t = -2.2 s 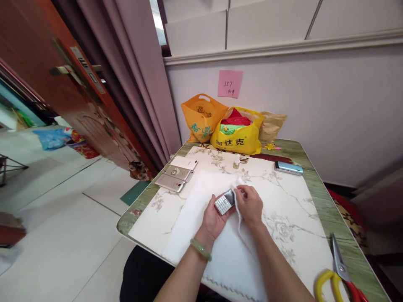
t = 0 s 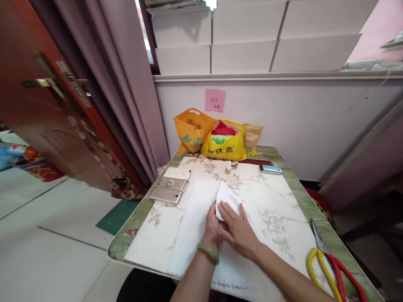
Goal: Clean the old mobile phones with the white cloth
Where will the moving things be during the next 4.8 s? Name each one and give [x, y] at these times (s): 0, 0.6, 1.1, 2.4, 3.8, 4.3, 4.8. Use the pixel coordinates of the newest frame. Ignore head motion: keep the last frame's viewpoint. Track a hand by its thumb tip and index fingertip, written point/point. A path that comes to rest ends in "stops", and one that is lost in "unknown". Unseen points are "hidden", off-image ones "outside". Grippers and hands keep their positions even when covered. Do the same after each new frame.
white cloth: [227, 216] [228, 216] [228, 218] [228, 237] [235, 235] [231, 244] [231, 242]
right hand: [219, 227]/[218, 205] [223, 233]/[220, 209] [221, 242]/[217, 217] [215, 224]/[217, 200] [256, 223]/[255, 219] [226, 217]/[220, 211] [226, 209]/[222, 209]

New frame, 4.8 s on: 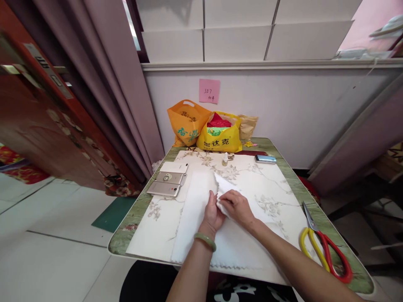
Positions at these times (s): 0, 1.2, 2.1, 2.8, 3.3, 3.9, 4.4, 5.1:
right hand: [225, 198]/[221, 199] [226, 186]/[227, 187] [211, 199]/[215, 203] [220, 183]/[222, 187] [228, 179]/[230, 182] [211, 193]/[214, 199] [215, 186]/[217, 189] [218, 186]/[220, 188]

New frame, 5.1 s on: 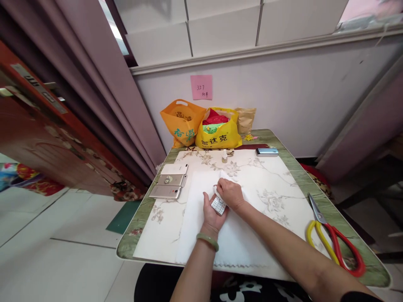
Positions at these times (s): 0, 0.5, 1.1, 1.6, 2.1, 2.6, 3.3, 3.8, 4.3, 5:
white cloth: [233, 226] [229, 230] [233, 225] [235, 221] [234, 225] [230, 227] [232, 222] [235, 226] [231, 236] [233, 223]
left hand: [207, 191]/[220, 189] [210, 192]/[216, 192] [212, 189]/[222, 187] [216, 195]/[218, 187] [218, 195]/[219, 186] [207, 189]/[218, 181] [208, 186]/[224, 183] [207, 190]/[225, 185] [203, 196]/[210, 186] [206, 189]/[224, 185]
right hand: [217, 185]/[220, 187] [206, 193]/[211, 196] [220, 177]/[222, 179] [235, 171]/[237, 178] [228, 174]/[228, 181] [208, 185]/[215, 173] [208, 176]/[212, 165] [210, 186]/[215, 172] [202, 211]/[201, 192] [208, 176]/[215, 165]

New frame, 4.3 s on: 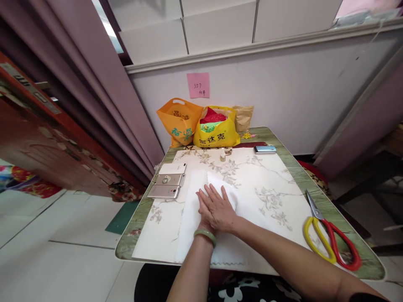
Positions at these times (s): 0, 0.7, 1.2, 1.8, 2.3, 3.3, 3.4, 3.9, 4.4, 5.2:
white cloth: [229, 235] [232, 222] [232, 223] [229, 223] [232, 221] [230, 222] [231, 220] [228, 219] [233, 225] [236, 223]
left hand: [201, 195]/[209, 185] [204, 188]/[223, 184] [204, 189]/[220, 184] [208, 191]/[217, 185] [204, 187]/[218, 181] [204, 189]/[217, 183] [205, 188]/[218, 183] [203, 193]/[217, 193] [213, 191]/[217, 183] [217, 198]/[219, 187]
right hand: [200, 210]/[199, 192] [207, 176]/[213, 164] [222, 194]/[225, 192] [209, 188]/[207, 181] [206, 182]/[209, 170] [206, 201]/[204, 185] [206, 195]/[206, 179] [211, 235]/[210, 201] [212, 192]/[208, 180] [292, 229]/[288, 228]

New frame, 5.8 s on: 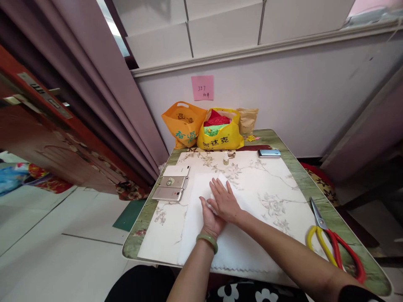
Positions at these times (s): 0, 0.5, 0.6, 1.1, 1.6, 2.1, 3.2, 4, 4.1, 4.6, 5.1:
white cloth: [232, 232] [232, 224] [233, 223] [237, 222] [237, 219] [234, 227] [235, 223] [233, 228] [233, 228] [234, 224] [231, 222]
left hand: [204, 196]/[222, 189] [205, 193]/[217, 187] [206, 192]/[219, 186] [213, 190]/[224, 186] [217, 193]/[222, 187] [211, 192]/[223, 191] [212, 191]/[225, 190] [208, 192]/[225, 192] stops
right hand: [209, 200]/[210, 184] [207, 200]/[204, 188] [208, 197]/[206, 184] [218, 184]/[216, 175] [241, 170]/[230, 172] [217, 200]/[218, 196] [223, 189]/[226, 191] [217, 201]/[220, 202] [218, 207]/[220, 206] [218, 185]/[221, 187] [216, 195]/[220, 196]

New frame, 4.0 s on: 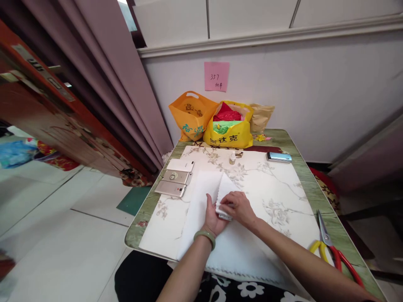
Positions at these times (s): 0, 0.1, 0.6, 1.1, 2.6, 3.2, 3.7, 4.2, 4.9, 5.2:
silver keypad mobile phone: [224, 216] [224, 214] [226, 206] [224, 211] hidden hidden [225, 202] stops
white cloth: [234, 233] [235, 233] [236, 229] [233, 227] [233, 231] [233, 234] [234, 230] [232, 231] [235, 225] [234, 226]
left hand: [212, 193]/[230, 195] [212, 193]/[229, 195] [211, 192]/[227, 190] [211, 192]/[226, 191] [208, 193]/[223, 191] [208, 194]/[223, 193] [207, 193]/[222, 188] stops
right hand: [220, 203]/[223, 204] [221, 210]/[223, 209] [223, 187]/[225, 189] [220, 197]/[224, 198] [214, 196]/[218, 198] [214, 200]/[217, 202] [223, 184]/[227, 187] [210, 197]/[213, 199] [231, 182]/[232, 187] [227, 185]/[224, 187]

